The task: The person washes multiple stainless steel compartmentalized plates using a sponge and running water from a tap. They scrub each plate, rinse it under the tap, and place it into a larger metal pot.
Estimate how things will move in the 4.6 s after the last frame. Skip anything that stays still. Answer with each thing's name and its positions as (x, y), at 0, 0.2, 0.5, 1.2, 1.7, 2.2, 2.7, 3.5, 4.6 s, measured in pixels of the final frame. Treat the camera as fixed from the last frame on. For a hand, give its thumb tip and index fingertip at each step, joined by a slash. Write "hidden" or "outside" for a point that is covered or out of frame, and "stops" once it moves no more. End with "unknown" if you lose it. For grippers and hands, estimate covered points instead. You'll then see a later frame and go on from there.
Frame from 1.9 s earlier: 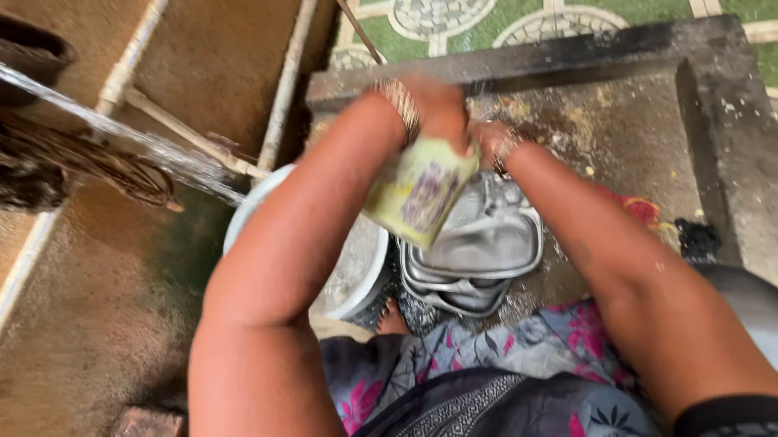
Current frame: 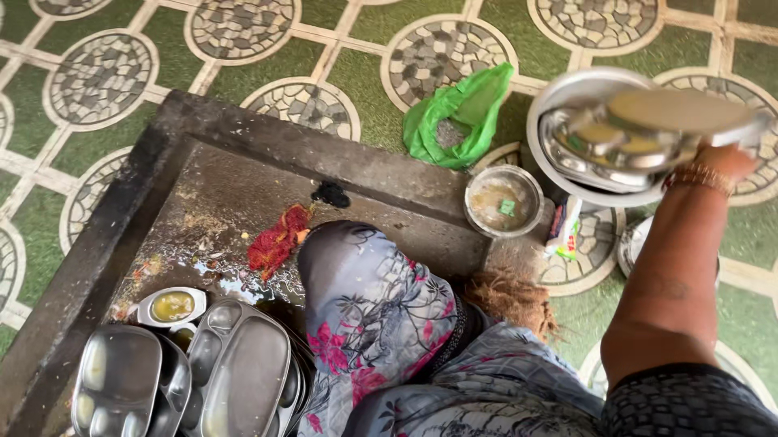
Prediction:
small steel compartment plate: (669, 127) (618, 151) (597, 151) hidden hidden hidden hidden hidden hidden
large steel compartment plate: (241, 374) (241, 374) (241, 374) (241, 374) (251, 360) (251, 322) (239, 357) (216, 301) (248, 252)
large steel compartment plate: hidden hidden hidden hidden hidden outside outside (240, 372) (190, 364)
large steel compartment plate: hidden hidden hidden hidden hidden hidden hidden outside (210, 414)
right hand: (692, 133)/(717, 134) (631, 160)/(652, 167) (569, 162)/(585, 161) (206, 338)/(202, 332) (309, 371)/(307, 367) (299, 321)/(299, 315) (293, 398)/(281, 401) (277, 294)/(267, 295) (263, 367)/(257, 369)

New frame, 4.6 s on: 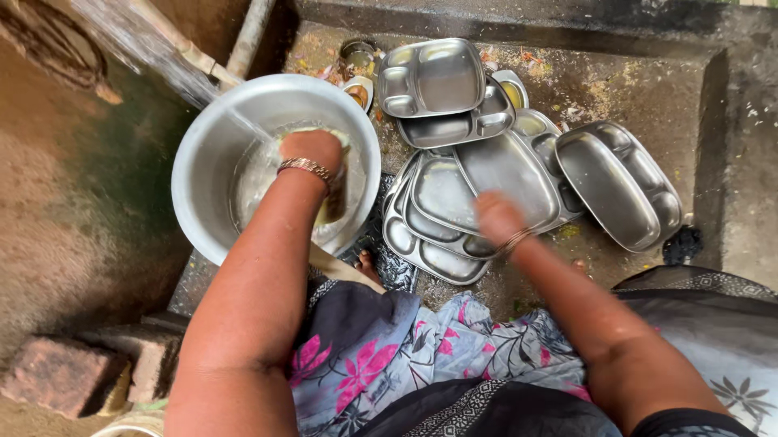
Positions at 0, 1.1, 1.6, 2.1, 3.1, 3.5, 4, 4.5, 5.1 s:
pale yellow plastic mug: (331, 176) (317, 184) (318, 185) (323, 180) (327, 181) (323, 183) (324, 187) (287, 163) (306, 186)
large steel compartment plate: (468, 194) (495, 208) (495, 208) (495, 208) (495, 208) (495, 208) (497, 204) (503, 188) (512, 210)
large steel compartment plate: (438, 223) (438, 223) (438, 223) (438, 223) (438, 223) (438, 223) (443, 212) (455, 194) (447, 211)
large steel compartment plate: (432, 250) (432, 250) (432, 250) (432, 250) (432, 250) (432, 250) (406, 235) (426, 211) (423, 250)
left hand: (332, 157)/(327, 155) (323, 173)/(315, 172) (322, 173)/(315, 171) (328, 168)/(321, 165) (324, 164)/(321, 162) (330, 175)/(326, 171) (320, 171)/(320, 161) (324, 169)/(322, 154) (313, 209)/(317, 184)
right hand: (485, 218)/(479, 212) (425, 271)/(422, 257) (479, 216)/(478, 217) (476, 221)/(475, 222) (438, 298)/(419, 282) (423, 316)/(419, 312) (457, 297)/(440, 284) (476, 250)/(463, 238) (450, 289)/(429, 287)

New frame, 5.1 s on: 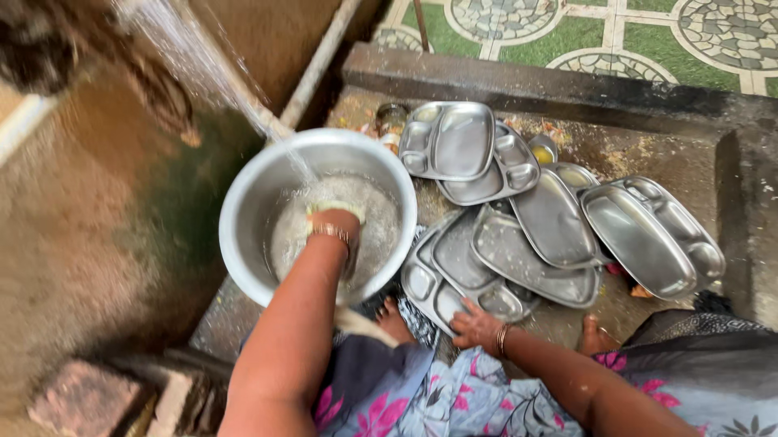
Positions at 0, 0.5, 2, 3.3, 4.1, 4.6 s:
pale yellow plastic mug: (340, 231) (336, 259) (461, 179) (449, 293) (375, 237) (344, 217)
small steel compartment plate: (446, 141) (446, 141) (497, 162) (509, 234) (520, 220) (512, 226)
left hand: (345, 253)/(350, 230) (365, 280)/(367, 269) (504, 160)/(493, 146) (467, 287)/(465, 276) (397, 225)/(383, 215) (354, 196)/(338, 190)
right hand: (474, 346)/(453, 342) (462, 249)/(450, 240) (479, 143)/(481, 137) (504, 294)/(498, 283) (485, 265)/(481, 257) (487, 271)/(485, 269)

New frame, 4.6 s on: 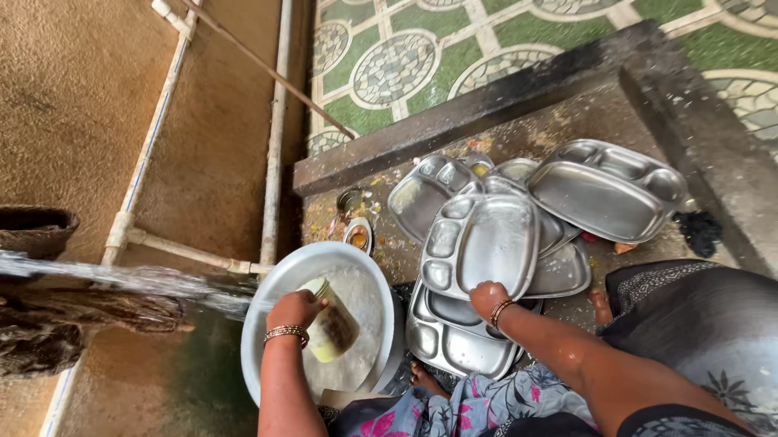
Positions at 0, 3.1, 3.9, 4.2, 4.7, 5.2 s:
pale yellow plastic mug: (328, 322) hidden (367, 365) (376, 334) (338, 294) (424, 311)
small steel compartment plate: (480, 246) outside hidden hidden hidden hidden
small steel compartment plate: (432, 194) (432, 194) (432, 194) (443, 200) (449, 214) (439, 232)
left hand: (327, 301)/(314, 302) (369, 267)/(361, 276) (374, 355)/(374, 348) (386, 307)/(389, 306) (336, 314)/(335, 312) (432, 301)/(429, 290)
right hand: (478, 298)/(476, 297) outside (496, 253)/(493, 244) (473, 206)/(488, 202) (480, 228)/(485, 230) (480, 237)/(479, 241)

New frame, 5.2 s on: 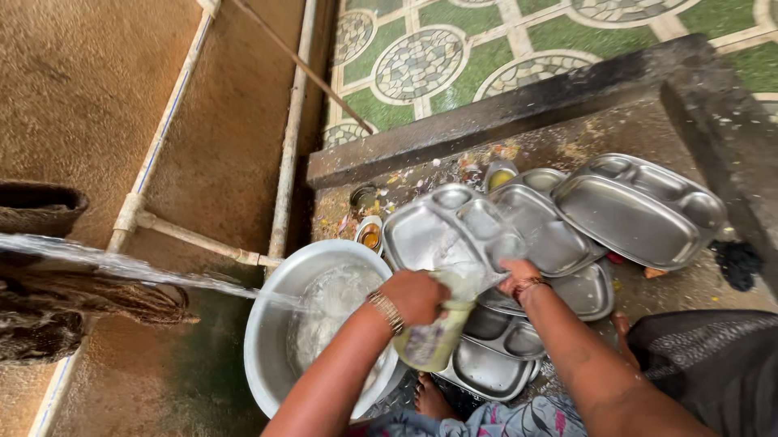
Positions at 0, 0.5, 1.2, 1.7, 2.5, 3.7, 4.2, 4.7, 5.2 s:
pale yellow plastic mug: (434, 325) (426, 283) (443, 308) (415, 308) (379, 308) hidden hidden hidden (377, 369)
small steel compartment plate: (452, 240) (461, 197) (543, 243) (553, 262) (585, 99) outside outside hidden hidden
left hand: (444, 316)/(440, 304) (436, 272)/(427, 261) (460, 296)/(452, 280) (550, 342)/(552, 339) (386, 309)/(379, 306) unknown
right hand: (496, 250)/(493, 254) (495, 182)/(498, 166) (544, 275)/(520, 267) (581, 333)/(552, 320) (710, 46)/(717, 25) outside outside (550, 218)/(547, 214) (655, 261)/(663, 263)

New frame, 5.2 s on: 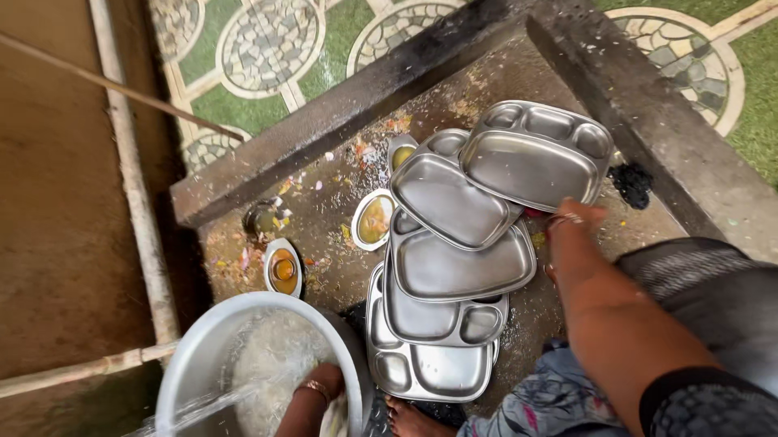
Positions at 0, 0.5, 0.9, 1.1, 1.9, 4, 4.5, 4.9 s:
pale yellow plastic mug: (337, 415) (299, 368) (299, 385) (350, 367) (334, 323) hidden hidden hidden
large steel compartment plate: (536, 155) (508, 155) (401, 207) (374, 243) (431, 187) outside outside outside
left hand: (346, 380)/(345, 382) (303, 374)/(301, 373) (299, 378)/(288, 376) (360, 346)/(342, 336) (354, 291)/(342, 268) unknown
right hand: (566, 201)/(572, 200) (538, 184)/(540, 181) (446, 199)/(443, 202) (413, 215)/(413, 217) (413, 167)/(387, 169) outside outside outside

